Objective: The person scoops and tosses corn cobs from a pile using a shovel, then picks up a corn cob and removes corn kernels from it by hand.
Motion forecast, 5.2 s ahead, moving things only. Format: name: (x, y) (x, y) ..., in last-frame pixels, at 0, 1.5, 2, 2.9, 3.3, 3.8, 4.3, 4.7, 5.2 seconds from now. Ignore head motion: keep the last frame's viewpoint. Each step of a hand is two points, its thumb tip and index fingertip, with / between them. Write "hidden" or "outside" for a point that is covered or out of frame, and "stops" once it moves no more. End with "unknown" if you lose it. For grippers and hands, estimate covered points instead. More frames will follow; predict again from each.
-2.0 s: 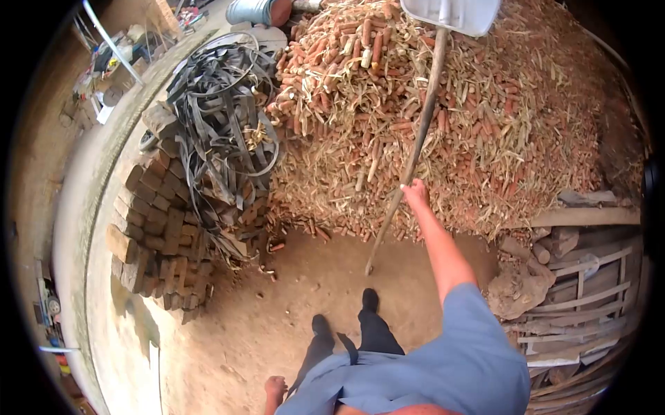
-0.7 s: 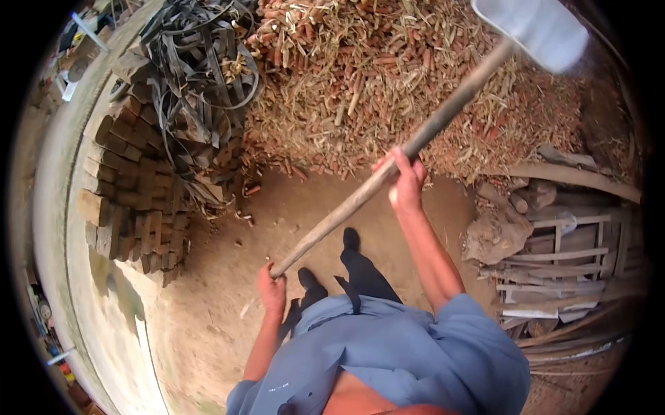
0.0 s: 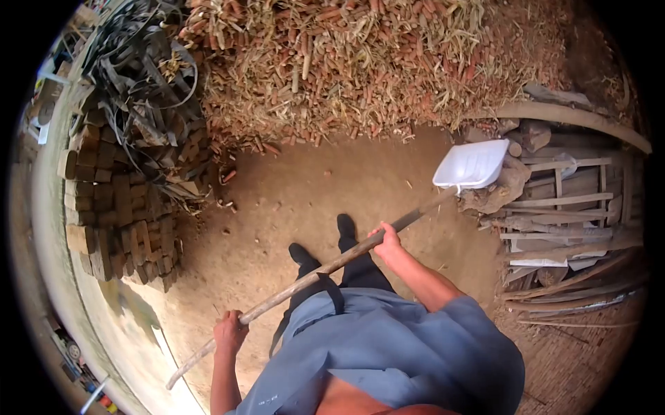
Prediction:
white shovel with wooden handle: (369, 243) (410, 188) (404, 187) (387, 195) (376, 205) (360, 247) (330, 293) (340, 279) (321, 279)
left hand: (244, 323)/(240, 315) (305, 341)/(297, 335) (307, 345)/(300, 341) (300, 361)/(297, 359) (300, 366)/(296, 362) (283, 380)/(283, 376) (282, 403)/(275, 394) (308, 407)/(300, 400) (318, 391)/(319, 389)
right hand: (383, 220)/(382, 227) (380, 196)/(382, 202) (375, 197)/(377, 202) (358, 206)/(360, 211) (358, 214)/(360, 219) (355, 243)/(357, 248) (333, 276)/(334, 277) (336, 274)/(338, 275) (327, 263)/(330, 265)

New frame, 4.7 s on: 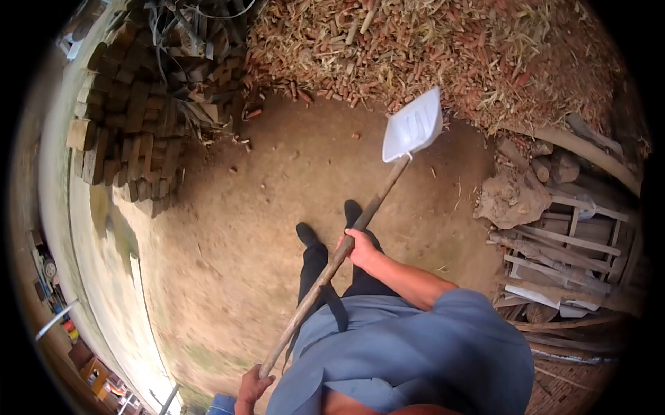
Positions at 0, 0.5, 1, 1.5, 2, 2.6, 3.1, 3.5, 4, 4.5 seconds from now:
white shovel with wooden handle: (362, 223) (354, 205) (358, 199) (363, 194) (372, 198) (372, 195) (373, 196) (372, 203) stops
left hand: (270, 378)/(264, 367) (288, 362)/(288, 360) (285, 352)/(283, 347) (294, 346)/(290, 343) (292, 345)/(285, 342) (296, 341)/(290, 339) (291, 341)/(285, 338) (285, 341)/(278, 340) (288, 347)/(281, 344) (290, 343)/(283, 341)
right hand: (346, 230)/(347, 233) (340, 214)/(342, 217) (342, 208)/(349, 211) (350, 204)/(356, 207) (358, 207)/(363, 210) (356, 203)/(362, 206) (358, 205)/(364, 207) (356, 210)/(360, 212) stops

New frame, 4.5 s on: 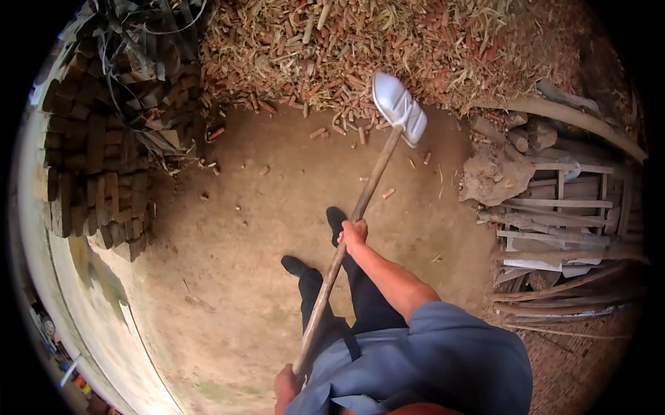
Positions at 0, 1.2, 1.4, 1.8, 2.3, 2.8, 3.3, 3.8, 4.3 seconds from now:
white shovel with wooden handle: (361, 207) (375, 187) (370, 209) (376, 194) (364, 195) (352, 200) (341, 210) (331, 211) (326, 206)
left hand: (302, 374)/(294, 372) (317, 362)/(309, 360) (309, 384)/(302, 382) (323, 364)/(317, 364) (313, 366)/(305, 363) (317, 373)/(311, 370) (313, 383)/(304, 383) (320, 387)/(312, 385) (322, 383)/(315, 382)
right hand: (344, 222)/(349, 223) (359, 204)/(364, 205) (353, 226)/(358, 227) (362, 209)/(368, 209) (348, 211)/(354, 211) (338, 219)/(345, 218) (326, 230)/(331, 228) (318, 235)/(325, 233) (314, 235)/(321, 232)

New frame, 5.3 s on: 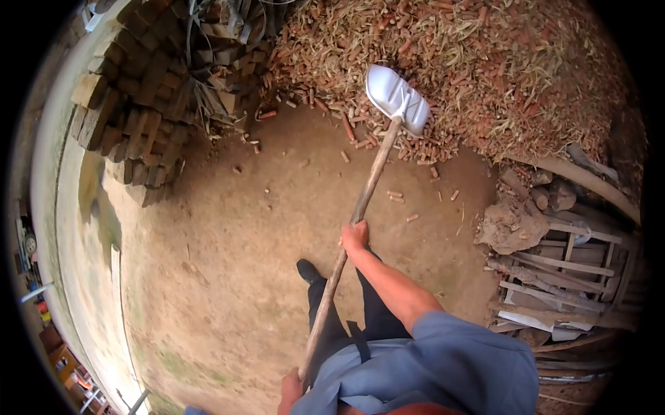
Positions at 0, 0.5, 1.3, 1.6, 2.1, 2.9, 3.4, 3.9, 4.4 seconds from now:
white shovel with wooden handle: (363, 202) (358, 203) (359, 215) (368, 199) (375, 189) (378, 193) (388, 189) (398, 193) (410, 193)
left hand: (307, 378)/(300, 377) (313, 378)/(306, 375) (309, 385)/(304, 382) (317, 367)/(312, 365) (319, 365)/(312, 360) (322, 361)/(315, 355) (319, 358)/(313, 353) (324, 364)/(319, 360) (344, 362)/(335, 358)
right hand: (347, 225)/(353, 225) (346, 227)/(351, 225) (343, 235)/(351, 235) (356, 218)/(361, 217) (361, 209)/(366, 209) (366, 213)/(370, 211) (370, 208)/(375, 207) (377, 218)/(383, 218) (391, 211)/(396, 211)

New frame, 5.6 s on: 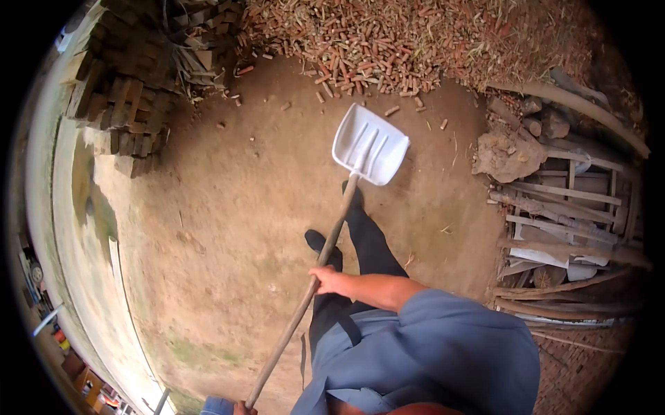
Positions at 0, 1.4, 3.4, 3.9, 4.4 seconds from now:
white shovel with wooden handle: (332, 239) (359, 178) (380, 153) (435, 86) outside
shovelful of corn cobs: hidden (385, 74) (437, 41) outside hidden
left hand: (254, 406)/(247, 401) (295, 372)/(291, 361) (276, 316)/(268, 304) unknown
right hand: (307, 272)/(312, 270) (343, 186)/(346, 190) (347, 183)/(356, 184) unknown

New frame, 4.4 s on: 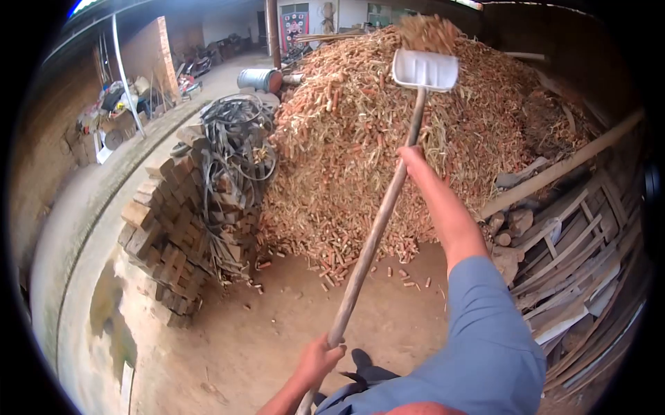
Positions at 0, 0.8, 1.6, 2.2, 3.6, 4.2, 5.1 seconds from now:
white shovel with wooden handle: (394, 189) (385, 297) (326, 371) (312, 366) (323, 314) (329, 314) (329, 310)
shovelful of corn cobs: hidden hidden hidden (325, 265) (321, 250) (322, 245) (339, 224)
left hand: (338, 354)/(334, 347) outside outside outside outside outside (295, 412)/(290, 410)
right hand: (396, 157)/(399, 159) (367, 308)/(375, 308) (312, 391)/(316, 391) (302, 385)/(306, 384) (318, 325)/(320, 325) (323, 328)/(326, 327) (315, 346)/(320, 345)

